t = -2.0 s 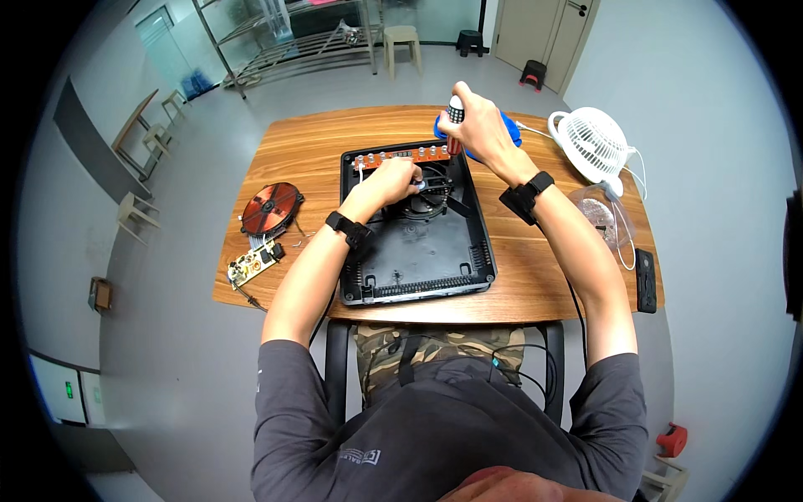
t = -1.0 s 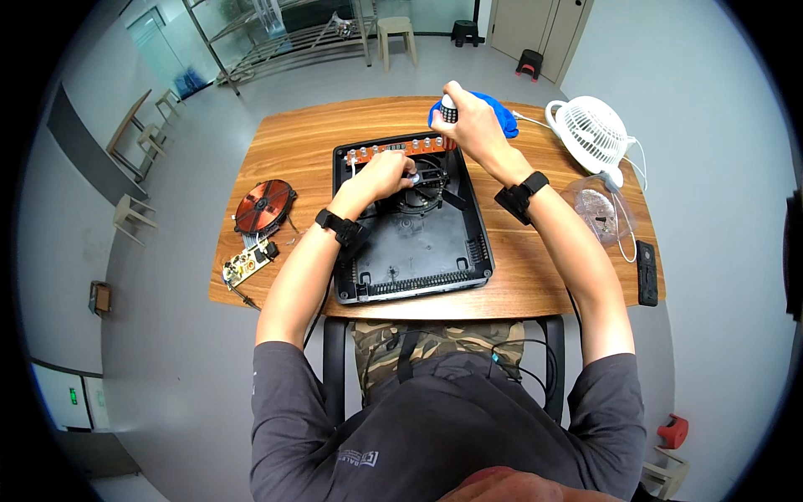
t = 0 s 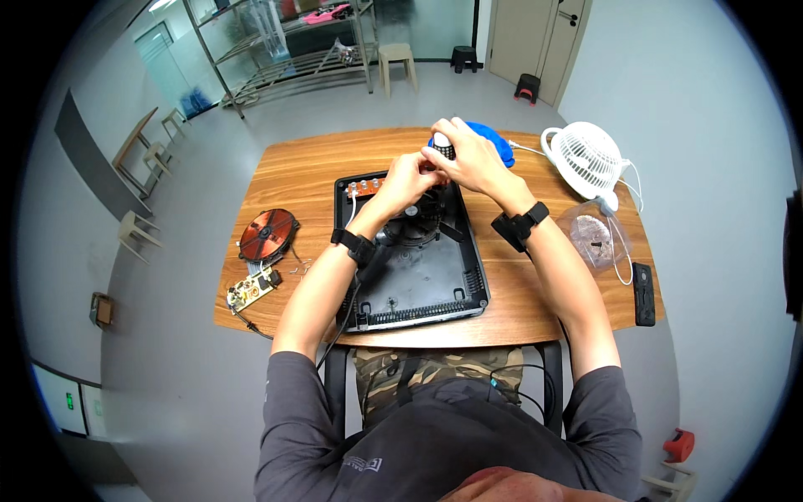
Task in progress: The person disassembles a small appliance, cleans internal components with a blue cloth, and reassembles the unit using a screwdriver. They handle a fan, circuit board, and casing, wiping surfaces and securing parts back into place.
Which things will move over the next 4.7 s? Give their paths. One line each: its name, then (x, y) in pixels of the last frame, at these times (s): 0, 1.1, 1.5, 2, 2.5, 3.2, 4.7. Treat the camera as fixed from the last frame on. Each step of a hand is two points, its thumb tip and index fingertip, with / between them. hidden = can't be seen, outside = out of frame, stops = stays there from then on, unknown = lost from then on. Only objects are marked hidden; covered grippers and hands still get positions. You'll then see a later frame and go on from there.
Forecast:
left hand: (444, 178)/(441, 171) (452, 183)/(441, 175) (460, 180)/(450, 168) (458, 183)/(447, 169) (454, 179)/(442, 162) (451, 177)/(439, 165) (459, 181)/(442, 169)

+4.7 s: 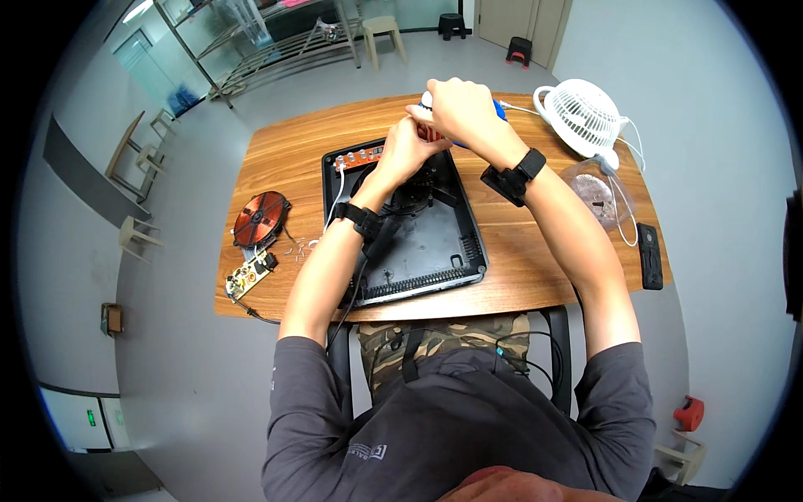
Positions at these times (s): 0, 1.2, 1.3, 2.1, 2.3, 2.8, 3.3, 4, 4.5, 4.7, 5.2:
red and black screwdriver with white cap: (430, 125) (438, 123) (443, 120) (385, 137) (369, 144) (364, 149) (360, 150) (361, 148) (358, 148) (358, 148) (351, 147)
left hand: (449, 145)/(430, 134) (441, 167)/(433, 162) (443, 166)/(434, 160) (306, 212)/(306, 208) (309, 218)/(308, 214) (315, 185)/(311, 177) (361, 168)/(358, 154) (368, 162)/(360, 150) (369, 160)/(359, 148) stops
right hand: (415, 111)/(438, 96) (432, 112)/(448, 100) (432, 109)/(449, 99) (378, 123)/(393, 113) (361, 133)/(378, 118) (355, 137)/(372, 123) (350, 144)/(367, 124) (348, 144)/(368, 123) (345, 142)/(365, 122) (339, 138)/(365, 118) (336, 132)/(349, 122)

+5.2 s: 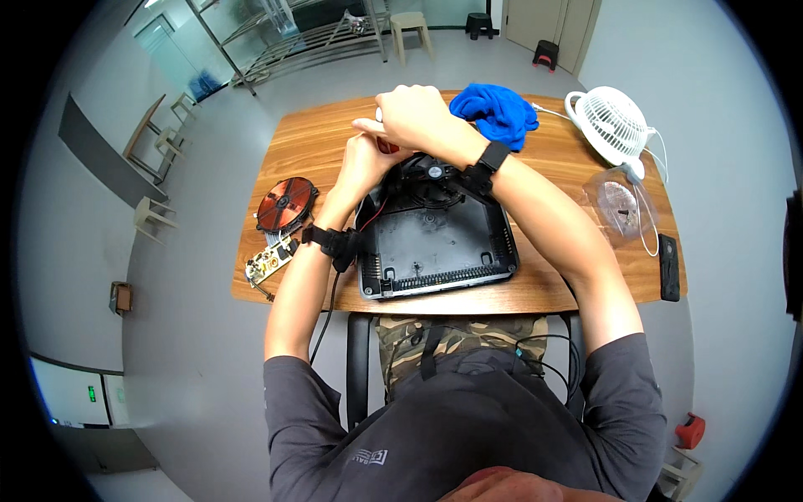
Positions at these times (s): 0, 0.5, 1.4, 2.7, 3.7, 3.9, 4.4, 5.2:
right hand: (375, 122)/(388, 113) (386, 125)/(379, 108) (368, 129)/(385, 116) (371, 131)/(381, 111) (366, 137)/(376, 112) (372, 135)/(384, 111) stops

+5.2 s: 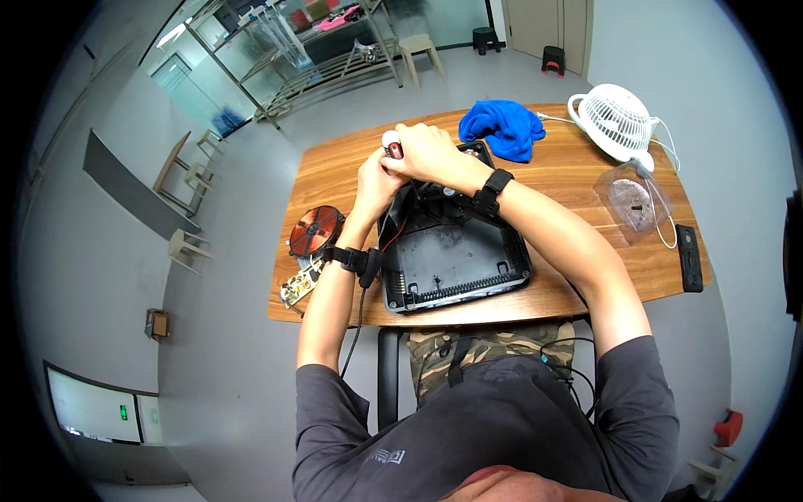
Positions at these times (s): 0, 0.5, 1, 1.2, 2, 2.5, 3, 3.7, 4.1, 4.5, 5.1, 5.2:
red and black screwdriver with white cap: (397, 163) (394, 165) (394, 163) (396, 161) (394, 162) (396, 159) (397, 154) (381, 159) (362, 158) (364, 140) (510, 164) (518, 176)
left hand: (413, 172)/(401, 160) (406, 180)/(401, 171) (409, 171)/(400, 162) (406, 170)/(399, 158) (403, 164)/(398, 151) (400, 166)/(398, 156) (402, 162)/(394, 149) (399, 204)/(391, 199) (377, 202)/(371, 200) (354, 218)/(353, 215) (351, 232)/(351, 228) (352, 232)/(351, 227)
right hand: (385, 160)/(405, 143) (388, 160)/(403, 135) (390, 159)/(401, 130) (391, 159)/(399, 131) (388, 160)/(401, 129) (387, 156)/(399, 128) (383, 152)/(397, 131) (360, 154)/(379, 133) (343, 149)/(365, 131) (345, 128)/(366, 114) (488, 146)/(502, 136) (494, 157)/(511, 142)

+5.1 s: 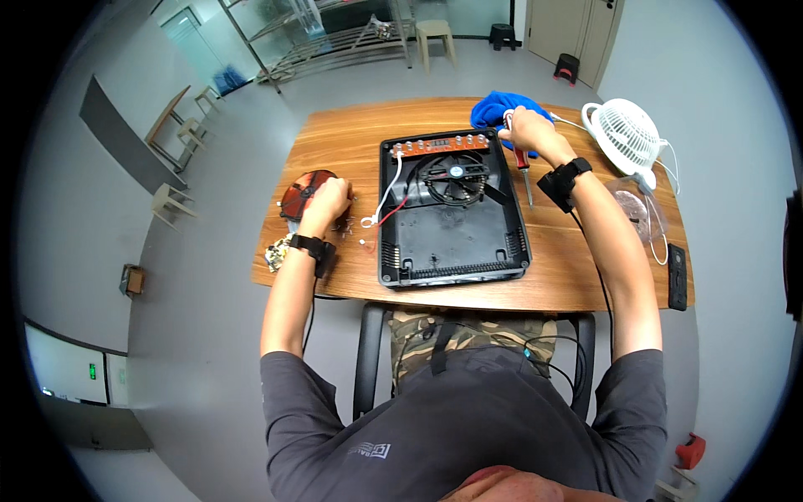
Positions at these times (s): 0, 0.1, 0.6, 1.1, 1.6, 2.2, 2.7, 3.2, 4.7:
red and black screwdriver with white cap: (521, 156) (526, 169) (528, 189) (528, 193) hidden hidden (519, 175) stops
black cooling fan with bracket: (457, 176) (457, 176) (457, 176) (456, 176) (453, 176) (390, 141) (346, 153) (351, 161) (349, 161)
left hand: (347, 201)/(347, 196) (347, 201)/(347, 196) (372, 184)/(369, 178) (429, 183)/(431, 168) (436, 185)/(435, 169) (369, 151)/(373, 133) (330, 161)/(334, 150) (336, 170)/(339, 158) (333, 222)/(336, 217)
right hand: (501, 135)/(516, 128) (505, 147)/(523, 136) (510, 170)/(527, 161) (510, 164)/(530, 154) (463, 179)/(471, 162) (406, 147)/(409, 131) (364, 155)/(366, 146) (367, 162)/(368, 153) (382, 207)/(381, 202)

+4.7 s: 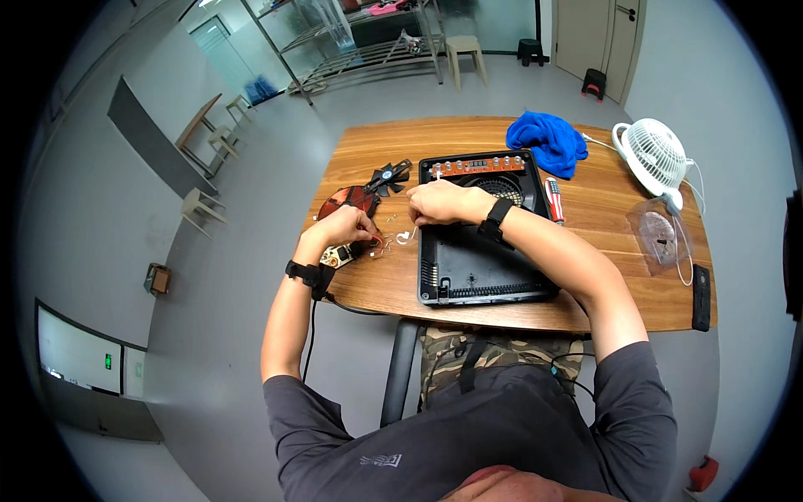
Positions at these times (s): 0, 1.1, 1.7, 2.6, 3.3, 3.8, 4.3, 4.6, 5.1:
red and black screwdriver with white cap: (556, 210) (556, 210) (563, 204) (526, 126) (525, 127) (528, 126) (533, 125) (537, 125) (527, 129)
left hand: (371, 237)/(373, 232) (479, 173)/(481, 163) (489, 175)/(491, 163) stops
right hand: (420, 225)/(419, 220) (546, 192)/(563, 181) (550, 182)/(566, 169) (518, 115)/(529, 102) (517, 114)/(529, 101) (521, 112)/(534, 101) (527, 109)/(542, 101) (531, 108)/(547, 103) (520, 119)/(532, 107)

